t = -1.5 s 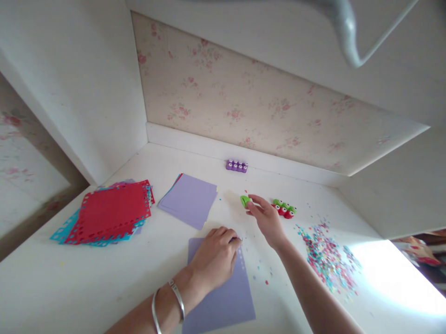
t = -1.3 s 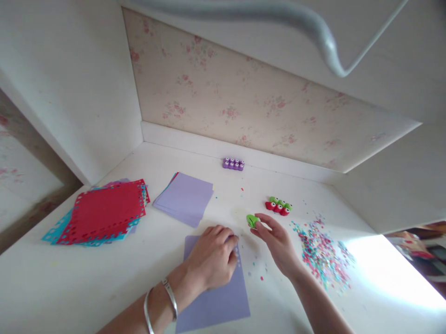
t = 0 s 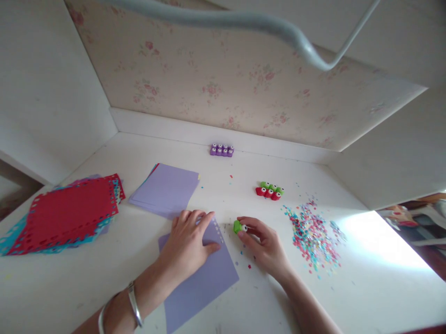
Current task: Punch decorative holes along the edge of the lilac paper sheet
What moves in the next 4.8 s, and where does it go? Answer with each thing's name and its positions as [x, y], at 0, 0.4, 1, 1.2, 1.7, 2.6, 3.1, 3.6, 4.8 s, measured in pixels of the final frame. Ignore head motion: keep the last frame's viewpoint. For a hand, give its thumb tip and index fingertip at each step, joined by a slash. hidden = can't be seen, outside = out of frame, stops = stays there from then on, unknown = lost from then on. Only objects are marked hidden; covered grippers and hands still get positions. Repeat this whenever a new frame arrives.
lilac paper sheet with punched edge: [198, 265] [198, 268] [207, 272] [207, 273] [207, 277] [207, 280] [203, 282] [209, 278] [216, 278]
green craft punch: [239, 227] [236, 232] [237, 235] [236, 235] [237, 236] [232, 242] [227, 257] [233, 250] [240, 237]
left hand: [213, 243]/[214, 215] [212, 239]/[213, 224] [217, 226]/[219, 225] [218, 228]/[220, 227] [219, 230]/[221, 228] [219, 232]/[223, 230] [216, 234]/[222, 228] [210, 230]/[219, 223] [217, 227]/[220, 228]
right hand: [240, 232]/[239, 224] [240, 238]/[231, 226] [243, 236]/[234, 231] [243, 238]/[235, 233] [243, 237]/[235, 233] [239, 246]/[230, 242] [230, 264]/[224, 259] [239, 247]/[231, 246] [247, 236]/[238, 234]

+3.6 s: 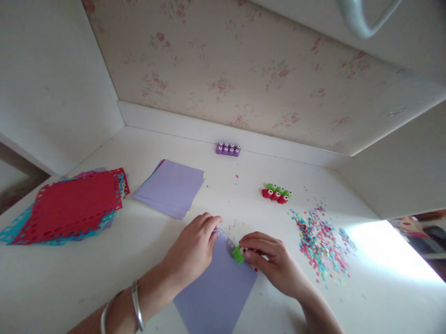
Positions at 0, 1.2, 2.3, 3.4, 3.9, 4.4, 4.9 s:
lilac paper sheet with punched edge: [213, 281] [221, 282] [213, 289] [209, 283] [214, 266] stops
green craft punch: [238, 254] [246, 241] [239, 252] [241, 274] [246, 279] stops
left hand: [215, 231]/[224, 224] [222, 228]/[225, 230] [223, 235]/[229, 235] [233, 283]/[235, 252] [242, 297]/[239, 249] [244, 306]/[243, 254] [242, 311]/[242, 255]
right hand: [245, 251]/[236, 250] [254, 240]/[244, 237] [245, 253]/[237, 251] [242, 276]/[246, 277] [247, 278]/[273, 306] stops

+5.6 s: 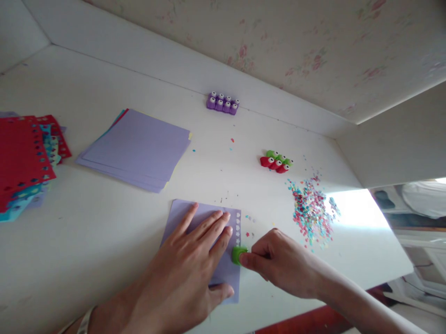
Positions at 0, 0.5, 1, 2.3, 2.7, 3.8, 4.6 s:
green craft punch: [239, 255] hidden hidden [287, 203] [273, 146] hidden [266, 154]
purple craft punch: [233, 109] [233, 109] [233, 109] [233, 109] [233, 109] [234, 110] [232, 158]
left hand: [230, 289]/[234, 232] [250, 285]/[258, 256] [245, 272]/[255, 257] [237, 274]/[239, 235] [232, 268]/[238, 234] [226, 244]/[226, 216] [212, 226]/[220, 210]
right hand: [241, 258]/[275, 273] [248, 263]/[267, 279] [249, 265]/[264, 281] [287, 206]/[281, 202] [275, 145]/[270, 146] [229, 117]/[231, 110] [235, 156]/[237, 158]

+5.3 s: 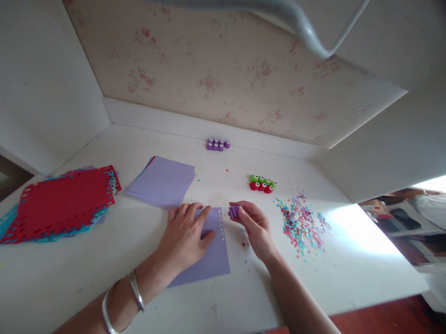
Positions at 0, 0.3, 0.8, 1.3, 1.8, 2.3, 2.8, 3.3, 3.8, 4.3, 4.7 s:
lilac paper sheet with punched edge: [196, 243] [194, 245] [194, 248] [197, 248] [197, 250] [196, 252] [198, 254] [195, 256] [198, 253] stops
purple craft punch: [234, 212] [235, 217] [234, 222] [232, 223] [229, 228] [226, 238] [221, 244] stops
left hand: [209, 229]/[211, 209] [209, 231]/[207, 212] [206, 228]/[208, 205] [209, 217]/[209, 203] [210, 220]/[211, 205] [209, 222]/[211, 207] [210, 223]/[213, 211] [222, 259]/[223, 229] [225, 263]/[227, 234] stops
right hand: [240, 209]/[235, 204] [239, 221]/[237, 212] [238, 229]/[234, 221] [235, 231]/[231, 224] [233, 236]/[228, 230] [230, 246]/[223, 238] [228, 245]/[227, 246] [227, 251]/[249, 259] [225, 253]/[247, 257] [226, 254]/[243, 256] [226, 254]/[243, 258]

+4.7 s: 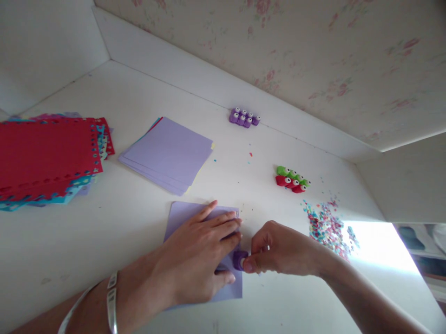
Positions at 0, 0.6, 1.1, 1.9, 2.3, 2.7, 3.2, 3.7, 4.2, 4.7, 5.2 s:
purple craft punch: [240, 261] [239, 260] [240, 262] [241, 264] [260, 269] [271, 256] [320, 172] [305, 175] stops
purple craft punch: [247, 123] [247, 123] [247, 123] [247, 123] [247, 123] [247, 123] [247, 123] [247, 123] [247, 123] [249, 133] [250, 197]
left hand: [239, 279]/[244, 244] [240, 280]/[248, 242] [251, 266]/[245, 269] [243, 243]/[245, 244] [233, 238]/[240, 233] [232, 237]/[238, 235] [232, 237]/[238, 235] [231, 238]/[238, 237] [227, 227]/[236, 215] [224, 230]/[231, 206] [222, 228]/[226, 207]
right hand: [241, 268]/[262, 276] [244, 268]/[257, 276] [253, 266]/[262, 276] [247, 278]/[254, 268] [267, 274]/[265, 263] [282, 258]/[270, 261] [327, 173]/[320, 172] [313, 173]/[305, 171] [255, 140]/[251, 125] [246, 130]/[247, 126] [260, 203]/[255, 189]

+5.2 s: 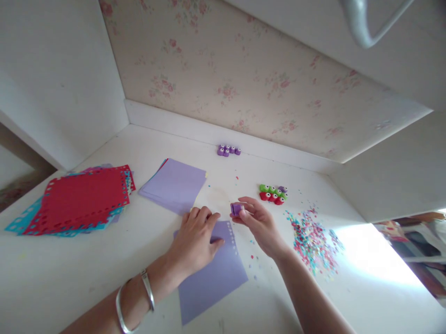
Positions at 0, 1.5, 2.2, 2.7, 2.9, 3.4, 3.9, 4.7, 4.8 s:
purple craft punch: [236, 210] [242, 236] [239, 240] [237, 255] [236, 260] [232, 261] [232, 261] [236, 262] [235, 263]
left hand: [219, 238]/[220, 220] [219, 227]/[222, 216] [219, 228]/[222, 216] [218, 229]/[222, 219] [219, 231]/[225, 220] [221, 236]/[227, 228] stops
right hand: [240, 211]/[238, 203] [245, 238]/[240, 233] [242, 242]/[237, 235] [241, 258]/[238, 255] [241, 260]/[242, 263] [239, 258]/[243, 265] [237, 261]/[256, 277] stops

